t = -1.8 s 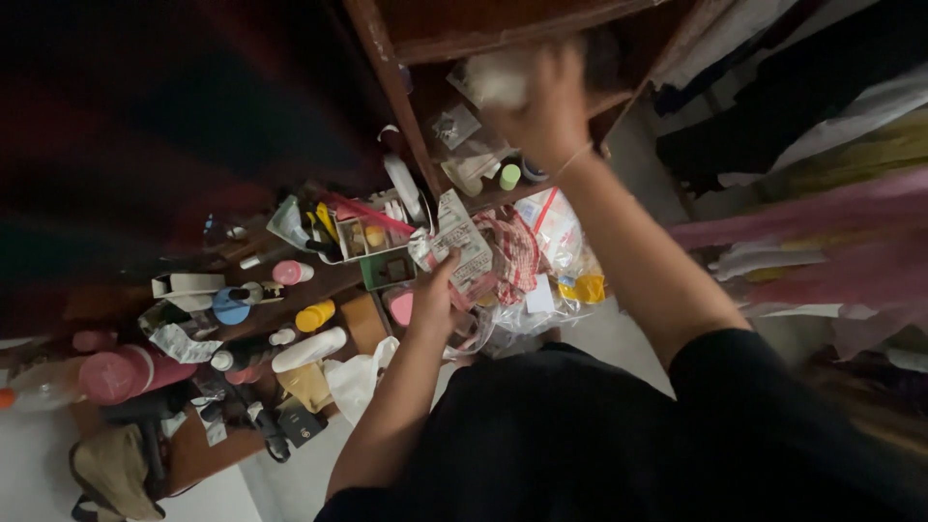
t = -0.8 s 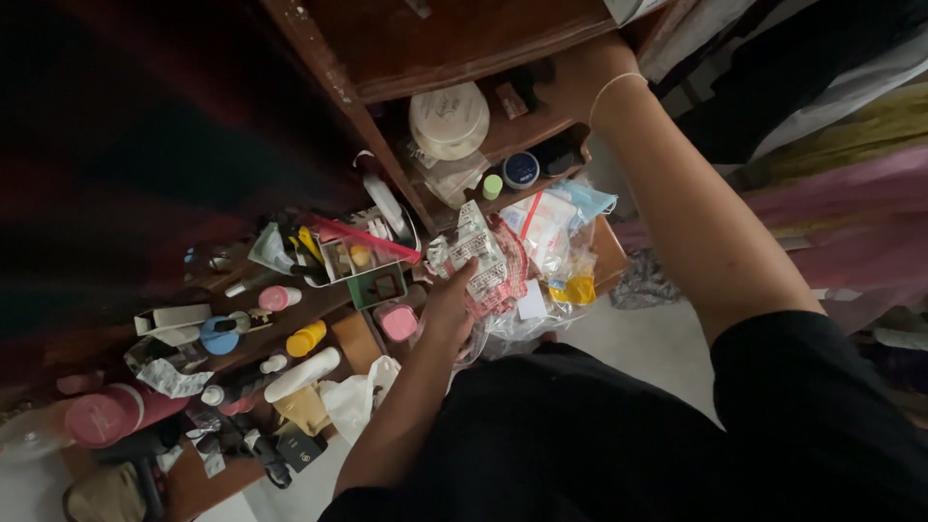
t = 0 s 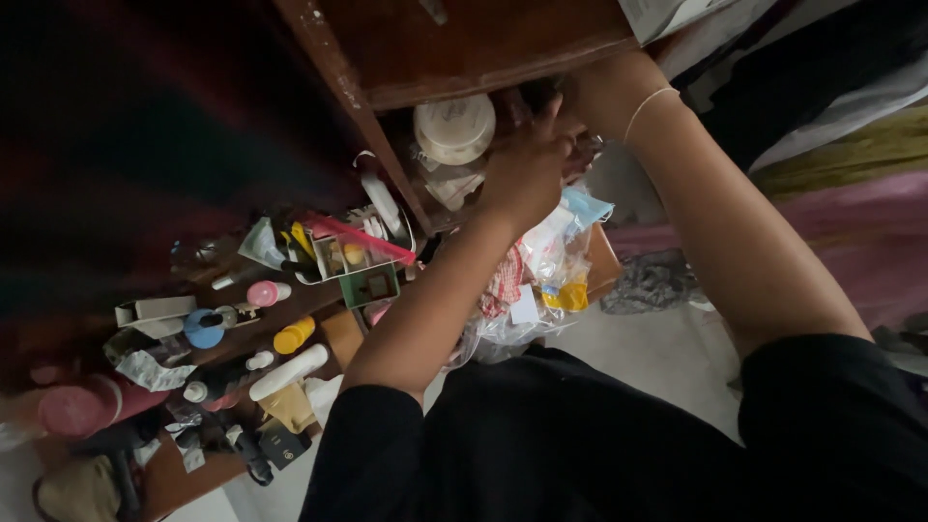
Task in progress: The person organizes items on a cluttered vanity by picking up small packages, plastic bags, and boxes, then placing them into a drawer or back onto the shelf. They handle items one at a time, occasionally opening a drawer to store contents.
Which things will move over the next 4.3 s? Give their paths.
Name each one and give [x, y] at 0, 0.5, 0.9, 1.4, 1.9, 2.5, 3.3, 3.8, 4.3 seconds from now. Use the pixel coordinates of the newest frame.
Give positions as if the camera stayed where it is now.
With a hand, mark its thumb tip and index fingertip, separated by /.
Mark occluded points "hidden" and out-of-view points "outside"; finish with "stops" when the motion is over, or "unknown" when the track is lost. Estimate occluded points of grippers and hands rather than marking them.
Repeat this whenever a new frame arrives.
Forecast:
bunch of pill blister packs: [577, 152] [567, 185] [558, 213] [552, 215] [550, 215] [550, 205] [527, 199] [533, 196] [535, 200]
clear-lidded jewelry box: hidden [546, 109] [551, 121] [549, 129] [547, 131] [543, 121] [546, 112] stops
white cardboard box: [670, 15] [670, 15] [670, 15] [670, 15] [670, 15] [670, 15] outside outside outside
left hand: [559, 170]/[568, 144] [539, 190]/[549, 151] [537, 212]/[551, 172] [524, 217]/[545, 181] [534, 211]/[545, 173] [534, 209]/[546, 165] [503, 212]/[525, 167] [511, 208]/[531, 163] [518, 209]/[537, 164]
right hand: [567, 83]/[578, 87] [558, 109]/[572, 113] [553, 161]/[554, 159] [607, 117]/[615, 123] [592, 133]/[607, 131] [557, 149]/[570, 151] outside [871, 23]/outside [880, 19]/outside

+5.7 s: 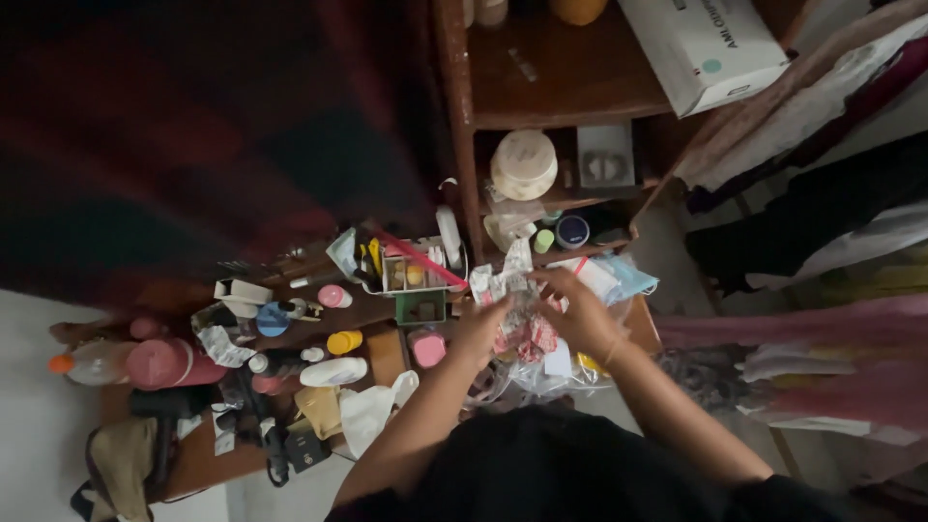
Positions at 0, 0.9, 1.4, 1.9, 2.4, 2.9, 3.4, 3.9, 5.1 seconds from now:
bunch of pill blister packs: [505, 278] [439, 351] [422, 372] [437, 399] [425, 370] [449, 372] [468, 373] [474, 368] [475, 348]
red and white checkered cloth: [529, 334] [529, 334] [512, 297] [446, 330] [464, 354] [483, 386] [484, 422] [493, 420] [544, 354]
left hand: [516, 291]/[470, 300] [432, 333]/[451, 331] [392, 350]/[435, 345] [433, 352]/[444, 348] [435, 365]/[430, 361] [457, 377]/[453, 369] [480, 389]/[472, 354] [480, 381]/[480, 360] [475, 350]/[460, 346]
right hand: [531, 307]/[527, 273] [552, 321]/[562, 294] [529, 310]/[531, 298] [439, 376]/[437, 366] [445, 406]/[438, 392] [481, 358]/[488, 342] [476, 362]/[477, 357] [496, 335]/[490, 350] [571, 300]/[559, 301]

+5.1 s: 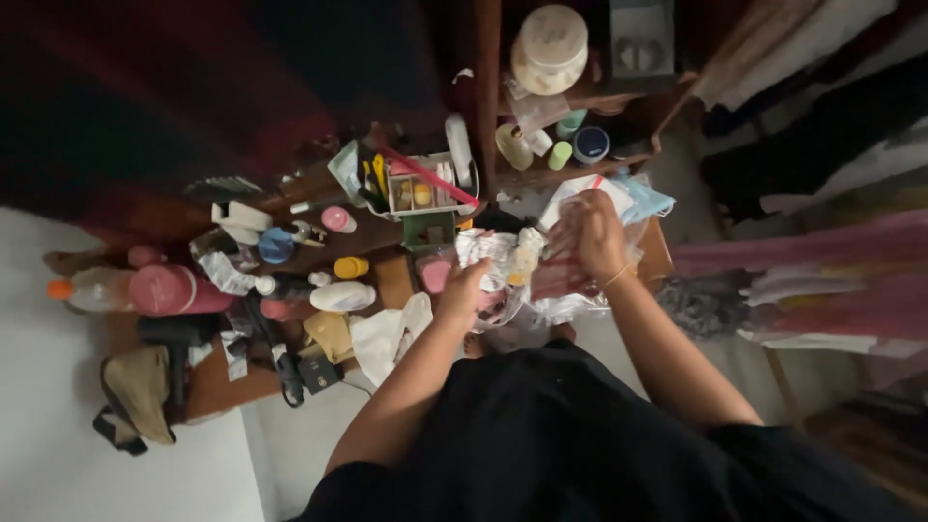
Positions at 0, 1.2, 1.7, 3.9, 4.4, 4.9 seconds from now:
bunch of pill blister packs: [486, 257] [501, 287] [501, 295] hidden hidden hidden
red and white checkered cloth: [563, 254] [567, 229] [557, 232] [579, 223] stops
left hand: [488, 258]/[470, 257] [497, 272]/[494, 278] [467, 290]/[484, 273] [533, 215]/[529, 193] [528, 222]/[526, 200] [495, 239]/[489, 220]
right hand: [591, 200]/[577, 203] [523, 269]/[527, 265] [502, 286]/[514, 282] unknown

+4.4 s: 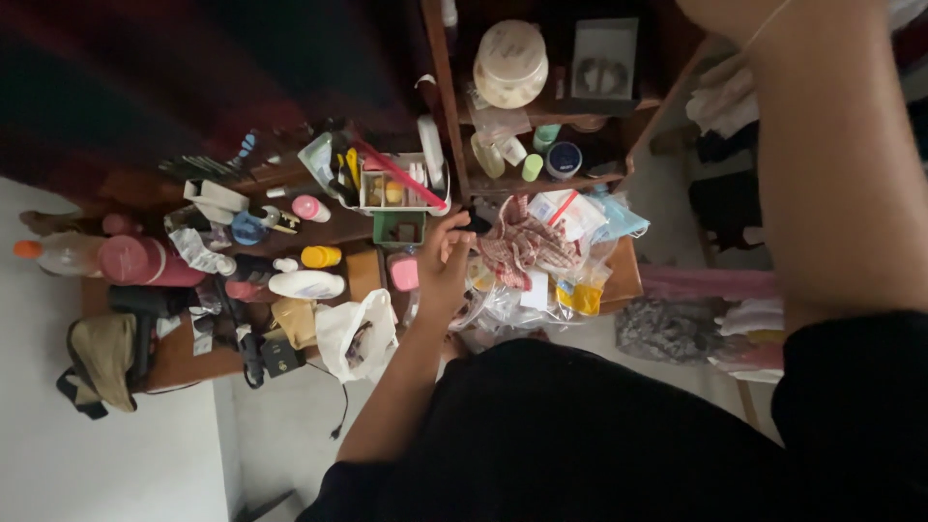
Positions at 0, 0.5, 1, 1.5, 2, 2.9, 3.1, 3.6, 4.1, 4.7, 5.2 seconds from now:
red and white checkered cloth: [521, 244] [521, 244] [504, 244] [508, 242] [584, 193] [534, 284] [518, 280] [502, 266] [517, 259] [536, 191] [536, 199]
left hand: [466, 240]/[466, 218] [432, 253]/[434, 233] [393, 301]/[388, 287] [385, 309]/[381, 297] [409, 305]/[411, 294] [432, 327]/[426, 317] [420, 328]/[411, 315] [389, 301]/[385, 288] [425, 250]/[424, 237] [447, 245]/[447, 233] [450, 258]/[448, 241]

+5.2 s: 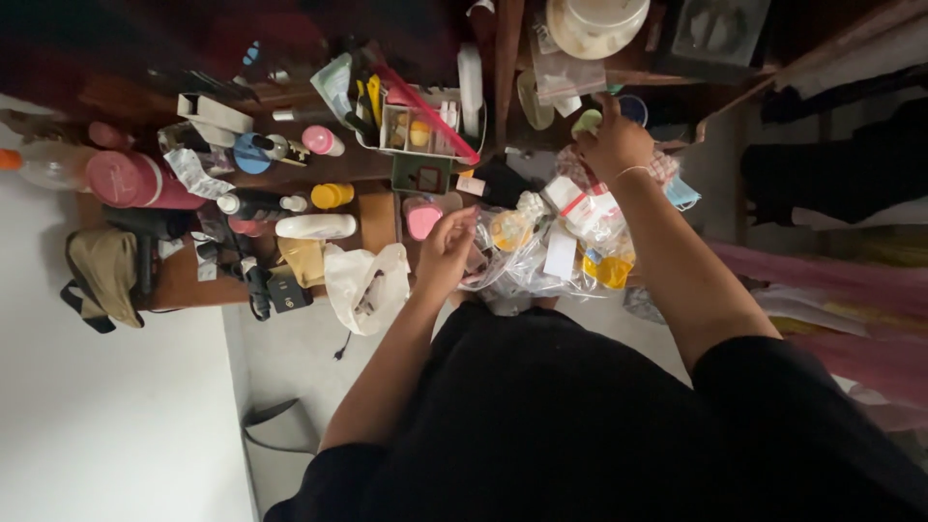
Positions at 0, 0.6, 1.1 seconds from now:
red and white checkered cloth: [580, 165] [574, 284] [556, 224]
small light green bottle: [586, 123] [538, 233] hidden
left hand: [474, 229]/[474, 208] [527, 214]/[545, 219] [546, 216]/[565, 199]
right hand: [580, 135]/[597, 102] [552, 226]/[541, 194] [548, 254]/[583, 203]

